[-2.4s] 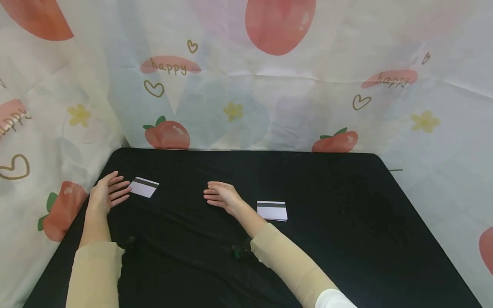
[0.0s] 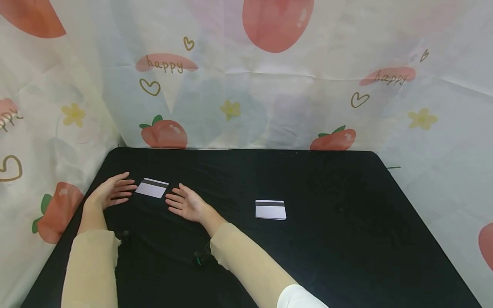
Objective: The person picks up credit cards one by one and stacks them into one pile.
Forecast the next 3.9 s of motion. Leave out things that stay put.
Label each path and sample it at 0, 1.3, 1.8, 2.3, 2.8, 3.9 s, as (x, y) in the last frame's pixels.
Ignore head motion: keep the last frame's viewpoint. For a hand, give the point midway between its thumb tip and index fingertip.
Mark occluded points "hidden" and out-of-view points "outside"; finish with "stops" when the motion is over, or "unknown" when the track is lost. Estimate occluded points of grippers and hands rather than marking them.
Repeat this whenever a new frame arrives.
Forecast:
white card with black magnetic stripe: (153, 188) (155, 188) (156, 187) (156, 187) (158, 186) (171, 181)
left hand: (142, 176) (152, 184) (153, 184) (153, 186) (152, 186) (165, 182)

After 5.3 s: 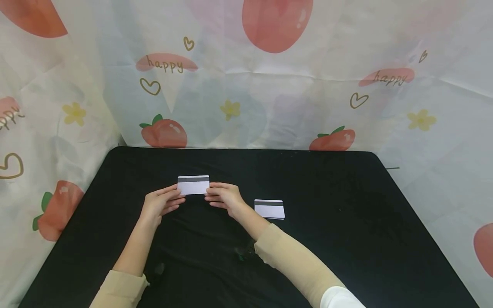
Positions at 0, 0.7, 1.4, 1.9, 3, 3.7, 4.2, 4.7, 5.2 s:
white card with black magnetic stripe: (193, 185) (210, 188) (229, 191) (243, 196) (269, 201) (271, 205) stops
left hand: (188, 188) (206, 191) (225, 194) (239, 197) (266, 202) (267, 205) stops
right hand: (217, 187) (233, 191) (252, 195) (266, 199) (291, 205) (293, 208) stops

